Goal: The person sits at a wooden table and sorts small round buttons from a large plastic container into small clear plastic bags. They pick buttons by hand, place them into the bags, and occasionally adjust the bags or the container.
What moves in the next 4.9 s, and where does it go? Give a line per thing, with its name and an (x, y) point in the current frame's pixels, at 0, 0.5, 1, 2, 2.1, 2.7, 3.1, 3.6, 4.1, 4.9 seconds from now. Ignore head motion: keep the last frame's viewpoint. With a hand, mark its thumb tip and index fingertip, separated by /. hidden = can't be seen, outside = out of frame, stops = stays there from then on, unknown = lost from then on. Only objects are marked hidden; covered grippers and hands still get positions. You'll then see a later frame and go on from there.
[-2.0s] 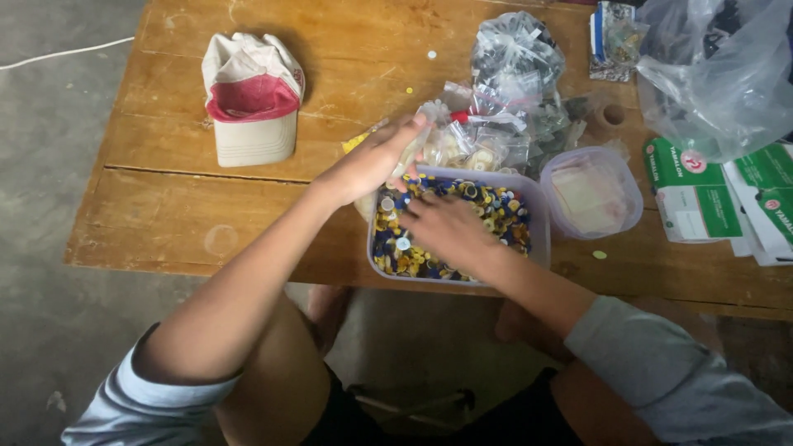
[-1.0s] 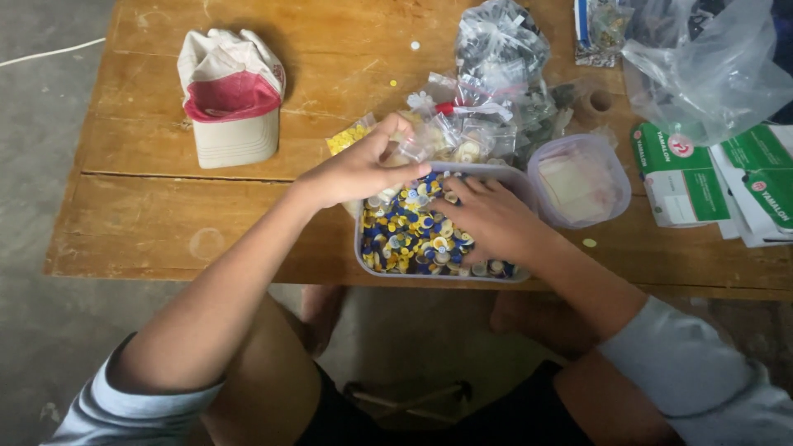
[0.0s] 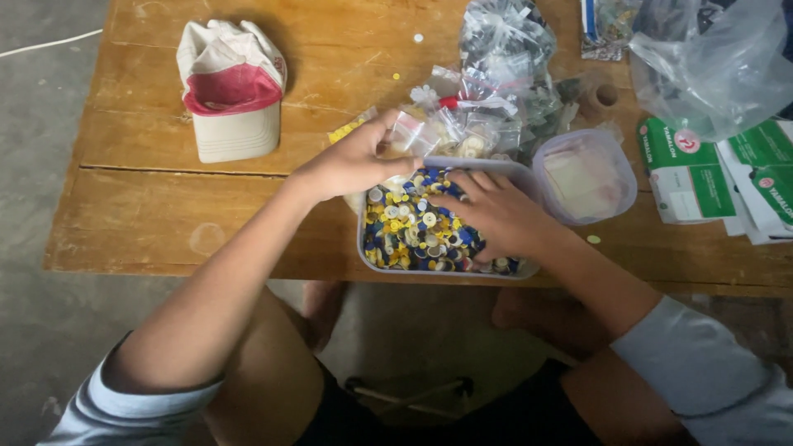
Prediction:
clear zip bag of cream buttons: (404, 145) (412, 146) (410, 140) (404, 132) (403, 126) (406, 130) (410, 132) (412, 139) stops
left hand: (423, 167)/(418, 131) (421, 166)/(427, 134) (413, 163)/(418, 131) (420, 142)/(420, 128) (421, 128)/(421, 114) (426, 140)/(424, 124) (429, 140)/(428, 124) (426, 152)/(427, 137) (429, 145)/(426, 131) (427, 152)/(427, 136)
right hand: (480, 262)/(432, 198) (423, 234)/(411, 186) (421, 240)/(398, 212) (409, 237)/(402, 236) (396, 234)/(378, 238) (396, 231)/(382, 232) (395, 232)/(387, 233) (435, 212)/(431, 206) (402, 233)/(388, 234) (417, 218)/(414, 212)

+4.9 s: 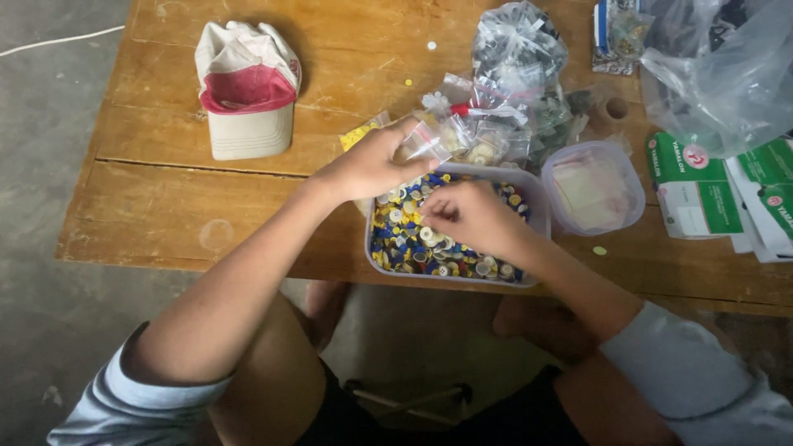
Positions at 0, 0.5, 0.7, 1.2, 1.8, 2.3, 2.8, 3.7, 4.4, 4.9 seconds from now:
clear zip bag of cream buttons: (425, 144) (441, 155) (443, 155) (439, 156) (423, 137) (419, 135) (424, 138) (430, 141) stops
white round button: (424, 213) (468, 175) (471, 152) (456, 155) hidden hidden hidden hidden hidden hidden
left hand: (439, 158)/(439, 142) (443, 176)/(446, 164) (444, 179)/(451, 167) (448, 177)/(456, 159) (441, 143)/(438, 135) (439, 132)/(432, 133) (427, 157)/(431, 130) (435, 159)/(436, 131) (437, 164)/(437, 125) (441, 166)/(438, 142)
right hand: (426, 223)/(423, 217) (477, 176)/(466, 169) (480, 149)/(476, 144) (460, 148)/(458, 145) (479, 170)/(482, 176) (489, 232)/(502, 218) (451, 196)/(427, 193) (472, 234)/(478, 237) (426, 260)/(418, 212) (474, 226)/(460, 207)

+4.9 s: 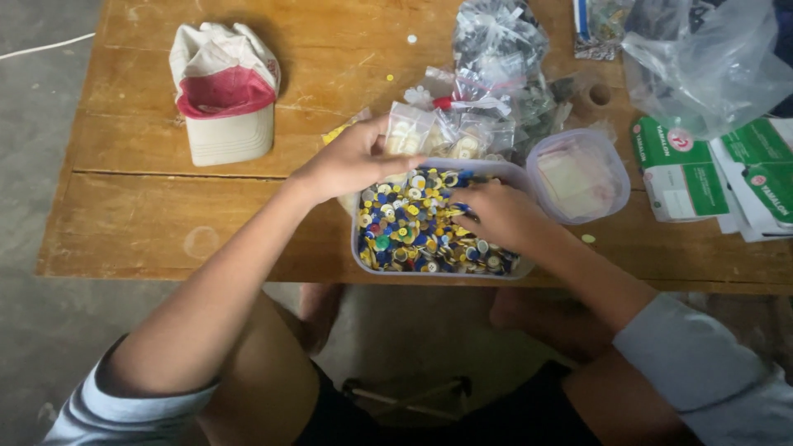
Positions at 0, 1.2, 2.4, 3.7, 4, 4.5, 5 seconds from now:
clear zip bag of cream buttons: (406, 135) (387, 129) stops
small clear zip bag: hidden (553, 169) (460, 160) (420, 168) (408, 166) (417, 165) (412, 178)
left hand: (420, 160)/(417, 136) (380, 148)/(378, 112) (446, 145)/(440, 140) (428, 150)/(438, 133) (428, 159)/(446, 141) (436, 155)/(445, 146) (444, 152)/(452, 172)
right hand: (460, 219)/(446, 200) (555, 186)/(566, 172) (464, 149)/(473, 128) (461, 155)/(450, 159) (448, 167)/(441, 153) (450, 160)/(446, 153) (455, 174)/(445, 167)

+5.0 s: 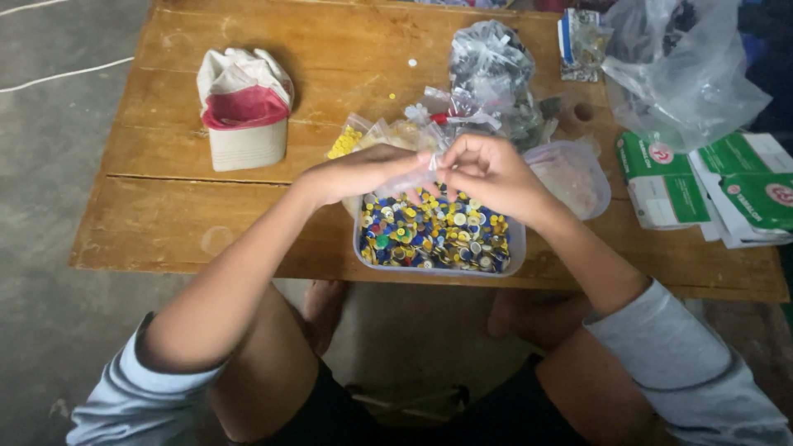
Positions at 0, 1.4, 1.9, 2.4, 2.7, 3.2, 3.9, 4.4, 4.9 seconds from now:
small clear zip bag: (410, 178) (383, 174) (385, 174) (399, 192) stops
left hand: (436, 153)/(446, 174) (406, 182)/(408, 154) (400, 188)/(402, 163) (419, 213)/(418, 186) (414, 206)/(412, 182) (417, 202)/(413, 180) stops
right hand: (449, 176)/(440, 170) (393, 246)/(379, 219) (428, 220)/(420, 207) (434, 195)/(431, 197) (443, 199)/(434, 199) (423, 237)/(427, 234) (449, 184)/(442, 178) (446, 204)/(442, 189) (446, 212)/(433, 204)

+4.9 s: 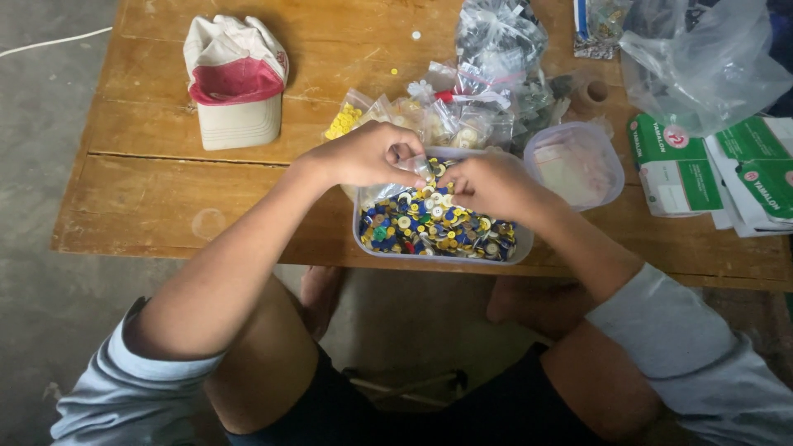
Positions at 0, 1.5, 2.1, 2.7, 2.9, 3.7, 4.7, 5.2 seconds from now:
small clear zip bag: (404, 173) (412, 148) (410, 144) (409, 130) (410, 130) (415, 138) (422, 146) (425, 146)
small bunch of cream buttons: (444, 187) (450, 158) (448, 155) (448, 139) (448, 138) (457, 136) (434, 153) (427, 152)
left hand: (425, 184)/(424, 159) (442, 161)/(448, 157) (439, 165)/(449, 161) (440, 140)/(450, 137) (445, 142)/(455, 137) (448, 144)/(463, 133) (454, 167)/(471, 122) (456, 170)/(470, 121)
right hand: (453, 197)/(439, 188) (459, 169)/(448, 154) (460, 159)/(446, 145) (456, 157)/(446, 134) (456, 153)/(450, 136) (460, 142)/(455, 124) (439, 147)/(425, 141) (439, 149)/(438, 140)

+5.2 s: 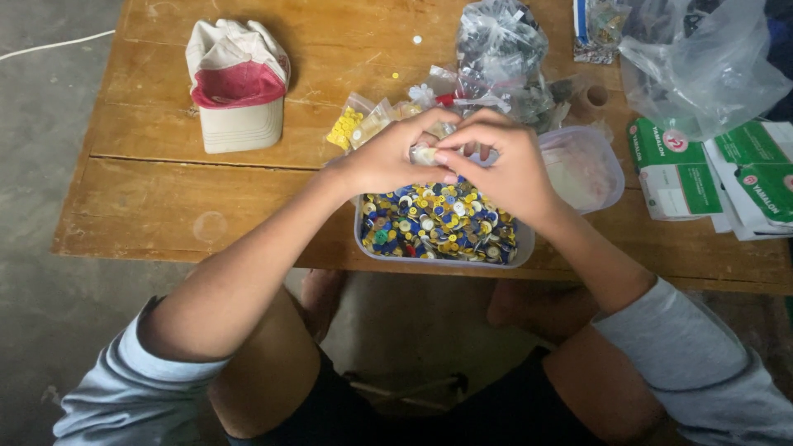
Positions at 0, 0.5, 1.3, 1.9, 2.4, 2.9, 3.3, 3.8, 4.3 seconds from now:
cream round button: hidden hidden hidden hidden (475, 168) (458, 149) (465, 138) hidden hidden
left hand: (456, 173)/(471, 124) (459, 174)/(455, 139) (450, 171)/(443, 140) (451, 178)/(441, 149) (450, 177)/(441, 148) (457, 183)/(451, 159) (453, 168)/(450, 151) (446, 164)/(435, 143) (449, 166)/(434, 142)
right hand: (440, 152)/(439, 143) (455, 135)/(453, 142) (483, 200)/(482, 197) (486, 196)/(488, 195) (482, 167)/(475, 166) (469, 145)/(458, 153) (470, 136)/(466, 134) (473, 216)/(486, 212) (447, 199)/(441, 192)

